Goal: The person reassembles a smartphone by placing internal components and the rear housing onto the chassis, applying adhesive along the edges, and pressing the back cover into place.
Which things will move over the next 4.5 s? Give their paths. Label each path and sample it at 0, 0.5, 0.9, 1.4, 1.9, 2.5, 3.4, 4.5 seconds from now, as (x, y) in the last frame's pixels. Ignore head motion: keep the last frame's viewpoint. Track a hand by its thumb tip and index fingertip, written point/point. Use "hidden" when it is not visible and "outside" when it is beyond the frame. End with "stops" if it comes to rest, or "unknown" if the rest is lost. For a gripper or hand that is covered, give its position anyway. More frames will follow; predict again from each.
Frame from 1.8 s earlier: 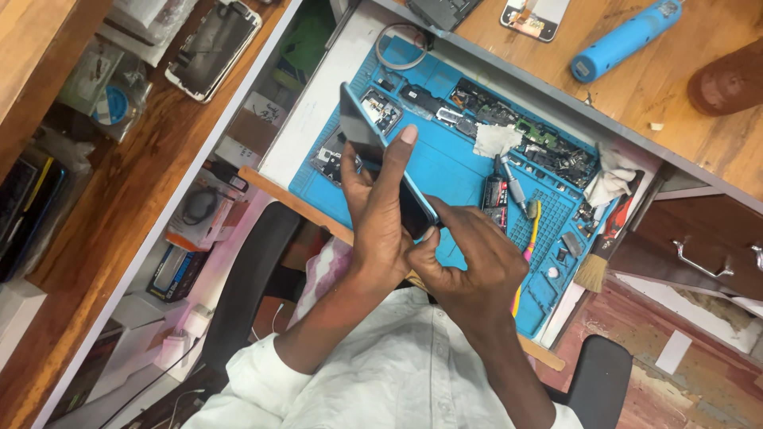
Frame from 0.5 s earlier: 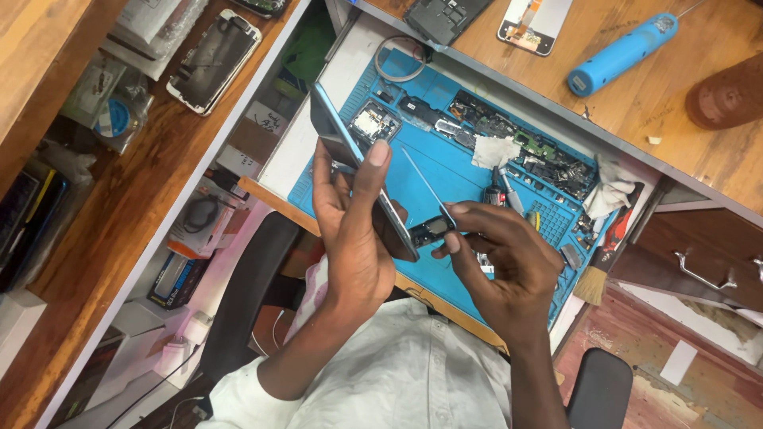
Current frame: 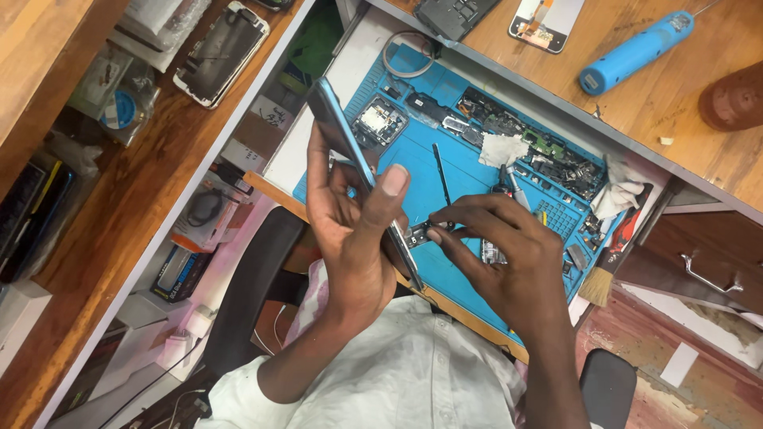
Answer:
blue smartphone with open back: (364, 181) (363, 184) (363, 187) (365, 199) (356, 198) (342, 192) (358, 200) (360, 197)
blue U-shaped phone frame piece: (424, 229) (418, 236) (423, 239) (402, 235) (409, 257) (414, 249) (471, 249) (404, 263)
left hand: (397, 178)/(329, 112) (386, 173)/(340, 111) (382, 171)/(344, 115) (379, 180)/(351, 135) (363, 177)/(366, 130) (296, 159)/(382, 114) (319, 168)/(392, 126) (310, 187)/(367, 110)
right hand: (434, 236)/(438, 214) (426, 233)/(433, 211) (447, 234)/(435, 220) (416, 268)/(414, 251) (449, 234)/(452, 220) (465, 212)/(462, 197) (501, 248)/(526, 239) (401, 307)/(420, 273)

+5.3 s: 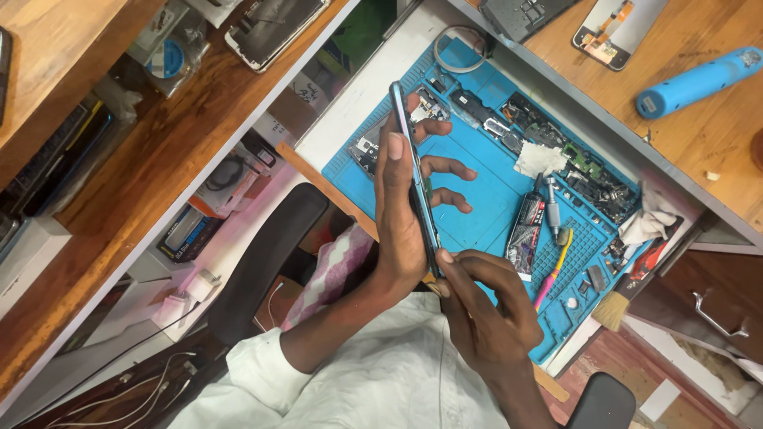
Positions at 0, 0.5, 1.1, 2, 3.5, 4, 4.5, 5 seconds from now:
blue U-shaped phone frame piece: (434, 244) (438, 244) (458, 225) (529, 242) (435, 257) (432, 256) (438, 239) (458, 243)
left hand: (389, 142)/(412, 98) (407, 140)/(413, 118) (371, 134)/(444, 115) (337, 131)/(456, 89) (350, 159)/(420, 128) (374, 157)/(378, 102) (458, 196)/(352, 126) (457, 179)/(365, 105)
right hand: (441, 275)/(446, 254) (428, 267)/(474, 233) (471, 250)/(481, 232) (538, 257)/(546, 228) (428, 296)/(449, 267) (435, 284)/(452, 258) (446, 271)/(452, 244) (445, 271)/(475, 234)

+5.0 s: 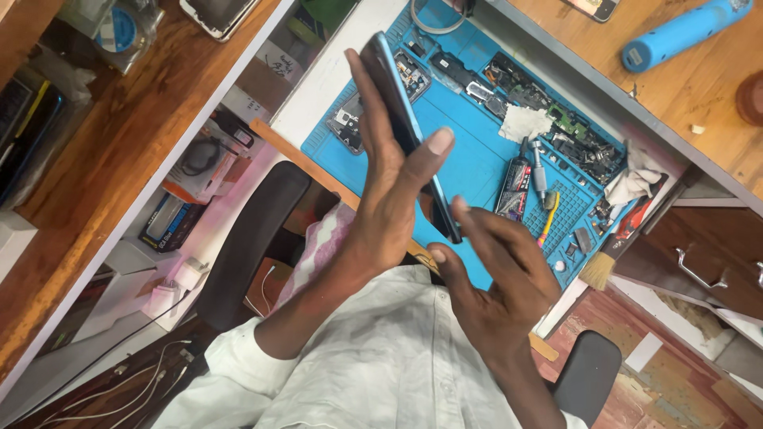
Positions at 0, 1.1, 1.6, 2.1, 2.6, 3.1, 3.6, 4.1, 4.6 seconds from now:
blue smartphone with open back: (411, 137) (432, 152) (433, 158) (434, 150) (427, 157) (428, 160) (422, 182) (390, 164) (374, 153)
blue U-shaped phone frame piece: (446, 212) (463, 206) (456, 220) (458, 223) (460, 226) (461, 229) (450, 256) (442, 218) (429, 245)
left hand: (444, 141)/(341, 66) (452, 165)/(426, 88) (455, 179)/(434, 104) (465, 168)/(387, 69) (454, 152)/(384, 64) (456, 174)/(388, 74) (447, 163)/(389, 80) (458, 169)/(333, 93) (406, 208)/(428, 103)
right hand: (434, 242)/(464, 202) (468, 214)/(484, 198) (464, 209)/(474, 199) (471, 204)/(483, 197) (467, 210)/(483, 190) (472, 213)/(492, 194) (483, 210)/(482, 196) (450, 235)/(465, 225) (487, 220)/(475, 210)

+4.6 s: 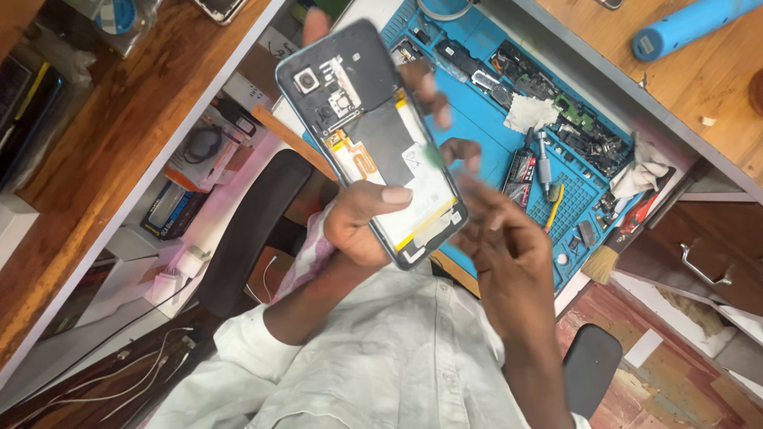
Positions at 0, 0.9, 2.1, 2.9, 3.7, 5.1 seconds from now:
blue smartphone with open back: (371, 143) (380, 140) (398, 142) (398, 175) (384, 237) (376, 243)
blue U-shaped phone frame piece: (427, 238) (438, 213) (453, 224) (465, 207) hidden hidden
left hand: (403, 200)/(426, 91) (447, 158)/(428, 95) (468, 189)/(424, 78) (471, 213)/(433, 105) (465, 259)/(474, 222) (445, 286)/(444, 232)
right hand: (486, 212)/(474, 202) (463, 211)/(452, 191) (483, 198)/(475, 179) (491, 202)/(483, 179) (483, 224)/(463, 207) (462, 220)/(465, 211)

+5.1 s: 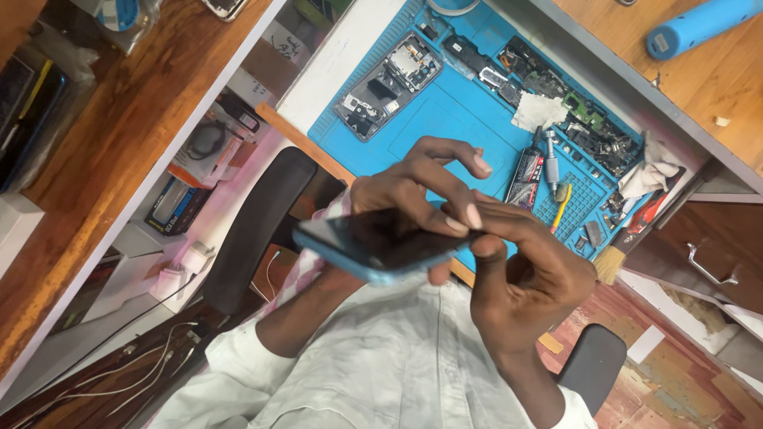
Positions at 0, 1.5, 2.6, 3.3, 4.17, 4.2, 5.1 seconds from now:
blue smartphone with open back: (384, 242) (425, 176) (418, 189) (448, 185) (422, 179) (420, 179) (423, 170)
blue U-shaped phone frame piece: hidden (423, 245) (427, 264) hidden (434, 247) stops
left hand: (454, 287)/(455, 232) (458, 183)/(452, 174) (445, 177)/(429, 137) (469, 191)/(437, 138) (446, 164)/(431, 137) (446, 164)/(430, 137) (447, 159)/(430, 121)
right hand: (473, 220)/(476, 210) (463, 188)/(465, 165) (449, 204)/(450, 178) (471, 190)/(468, 191) (451, 193)/(448, 167) (450, 194)/(446, 167) (461, 184)/(452, 161)

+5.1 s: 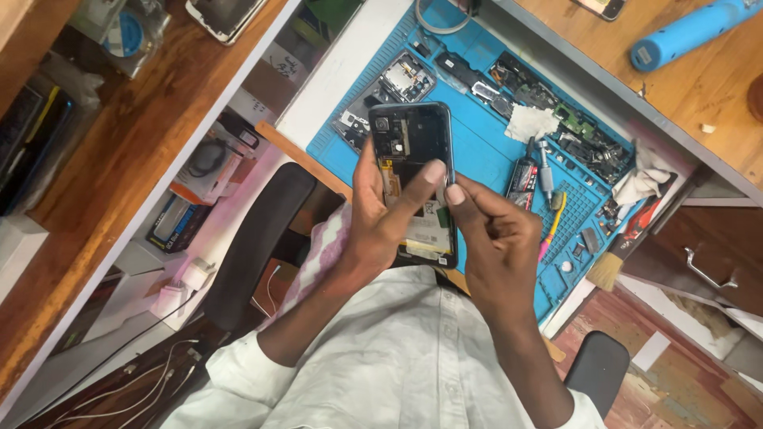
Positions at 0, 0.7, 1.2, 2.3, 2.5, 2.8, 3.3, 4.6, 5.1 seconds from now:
blue smartphone with open back: (414, 182) (413, 179) (407, 185) (391, 157) (395, 158) (393, 162) (391, 159) (402, 149) (405, 140)
blue U-shaped phone frame piece: (427, 254) (421, 255) (424, 259) (424, 225) (424, 231) (418, 237) (424, 232) (433, 229) (437, 226)
left hand: (436, 171)/(419, 135) (445, 176)/(419, 133) (436, 173)/(409, 137) (412, 183)/(392, 111) (418, 207)/(398, 106) (423, 203)/(406, 103) (436, 189)/(397, 102) (455, 163)/(401, 102) (338, 114)/(439, 100)
right hand: (450, 195)/(442, 173) (454, 191)/(439, 167) (446, 192)/(432, 173) (433, 241)/(449, 215) (428, 247)/(445, 222) (420, 254)/(437, 230) (429, 233)/(439, 212) (474, 216)/(450, 219) (476, 204)/(453, 203)

